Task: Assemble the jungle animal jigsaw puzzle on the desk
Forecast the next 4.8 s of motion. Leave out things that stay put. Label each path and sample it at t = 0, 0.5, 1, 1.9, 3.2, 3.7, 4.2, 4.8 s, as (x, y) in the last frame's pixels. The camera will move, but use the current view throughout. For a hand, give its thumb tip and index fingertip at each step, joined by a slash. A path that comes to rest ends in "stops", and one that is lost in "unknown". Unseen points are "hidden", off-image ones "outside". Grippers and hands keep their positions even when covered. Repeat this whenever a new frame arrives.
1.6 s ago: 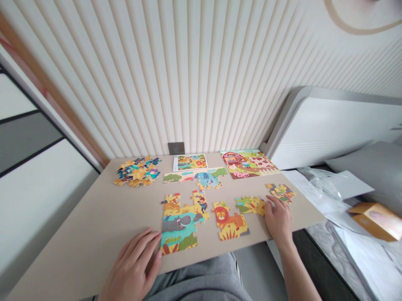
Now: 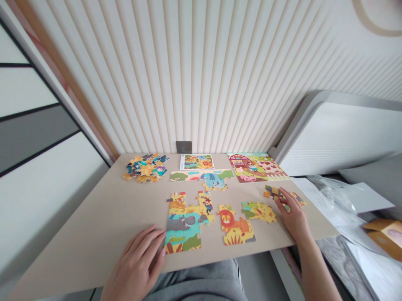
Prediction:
orange and gray jigsaw piece: (273, 193) (274, 195) (203, 191) (189, 199) (195, 191) (197, 186) stops
right hand: (278, 200)/(279, 190) (281, 201)/(278, 191) (213, 191)/(205, 177) (197, 193)/(187, 190) (199, 185)/(197, 181) (203, 182)/(204, 180) stops

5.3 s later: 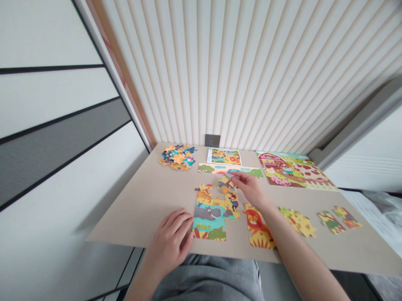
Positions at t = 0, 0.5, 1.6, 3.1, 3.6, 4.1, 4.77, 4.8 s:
orange and gray jigsaw piece: (225, 184) (223, 186) (194, 196) (188, 192) (189, 192) (190, 194) (190, 190) (190, 190)
left hand: (188, 233)/(196, 221) (188, 232)/(195, 218) (194, 207)/(194, 191) (189, 196)/(189, 182) (185, 194)/(190, 186) (185, 200)/(193, 186) (188, 195)/(192, 183) (188, 194)/(192, 183)
right hand: (232, 178)/(230, 174) (230, 180)/(228, 178) (219, 191)/(216, 189) (219, 195)/(215, 196) (219, 196)/(215, 196) (219, 196)/(215, 197) (215, 199)/(209, 195) (214, 200)/(208, 194)

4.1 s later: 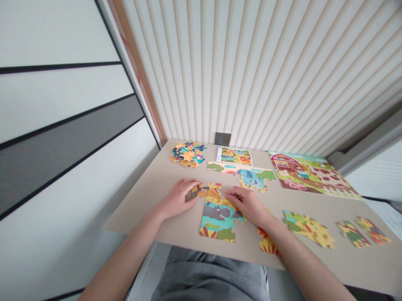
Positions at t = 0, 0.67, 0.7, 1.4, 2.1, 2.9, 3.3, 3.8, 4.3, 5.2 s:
orange and gray jigsaw piece: (199, 191) (199, 188) (199, 188) (200, 187) (199, 184) (203, 187) (207, 187) stops
left hand: (194, 198)/(202, 184) (197, 192)/(201, 181) (197, 192)/(201, 181) (200, 192)/(204, 180) (200, 195)/(208, 188) (197, 198)/(207, 194) (198, 201)/(209, 196) (208, 219)/(220, 210) stops
right hand: (229, 196)/(224, 197) (225, 199)/(218, 194) (224, 200)/(217, 193) (222, 205)/(216, 195) (222, 205)/(216, 196) (231, 204)/(223, 197) (261, 187)/(252, 183) (261, 188)/(252, 185) (266, 189)/(253, 185) (273, 188)/(259, 182)

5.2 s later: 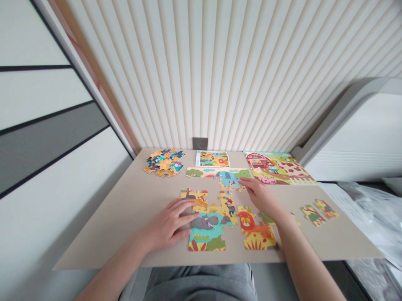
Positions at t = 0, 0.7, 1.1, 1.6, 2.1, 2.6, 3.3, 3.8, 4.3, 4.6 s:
right hand: (248, 186)/(236, 182) (260, 233)/(248, 221) (244, 194)/(235, 192) (241, 195)/(233, 188) (241, 195)/(233, 188) (241, 195)/(233, 187) (241, 195)/(233, 187) (241, 195)/(233, 188) (241, 196)/(233, 190) (235, 204)/(231, 203)

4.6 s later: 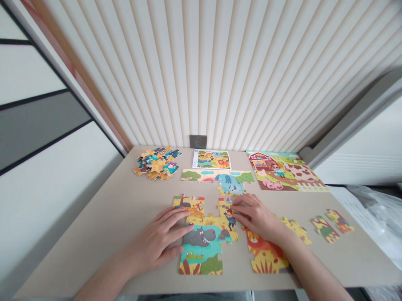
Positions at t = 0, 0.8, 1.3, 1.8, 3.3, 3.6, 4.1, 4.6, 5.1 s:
orange and gray jigsaw piece: (182, 201) (182, 201) (170, 198) (173, 191) (172, 189) stops
hippo puzzle section: (203, 235) (203, 235) (190, 229) (193, 218) (193, 213) stops
left hand: (180, 246)/(194, 229) (171, 239)/(179, 225) (173, 234)/(182, 222) (178, 224)/(186, 212) (213, 208)/(215, 193) (217, 210)/(219, 192) (213, 209)/(216, 192) (215, 208)/(217, 189) (216, 205)/(218, 188)
right hand: (236, 215)/(232, 214) (223, 223)/(218, 211) (223, 217)/(219, 206) (225, 208)/(219, 197) (224, 191)/(219, 180) stops

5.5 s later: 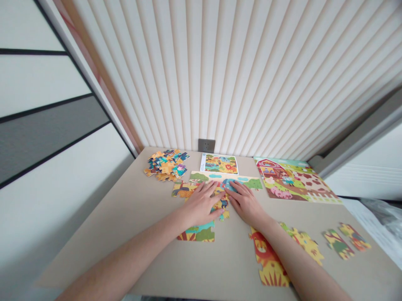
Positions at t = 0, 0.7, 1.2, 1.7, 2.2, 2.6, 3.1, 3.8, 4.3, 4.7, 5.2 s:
left hand: (223, 211)/(227, 193) (221, 213)/(223, 206) (208, 233)/(211, 226) (183, 213)/(186, 198) (182, 211)/(187, 198) (177, 206)/(187, 199) (181, 196)/(190, 186) (186, 197)/(194, 187) stops
right hand: (231, 197)/(225, 190) (231, 198)/(225, 189) (229, 202)/(225, 191) (227, 207)/(223, 196) (227, 208)/(224, 197) (228, 208)/(224, 198) (228, 208)/(223, 197) (201, 223)/(196, 212) stops

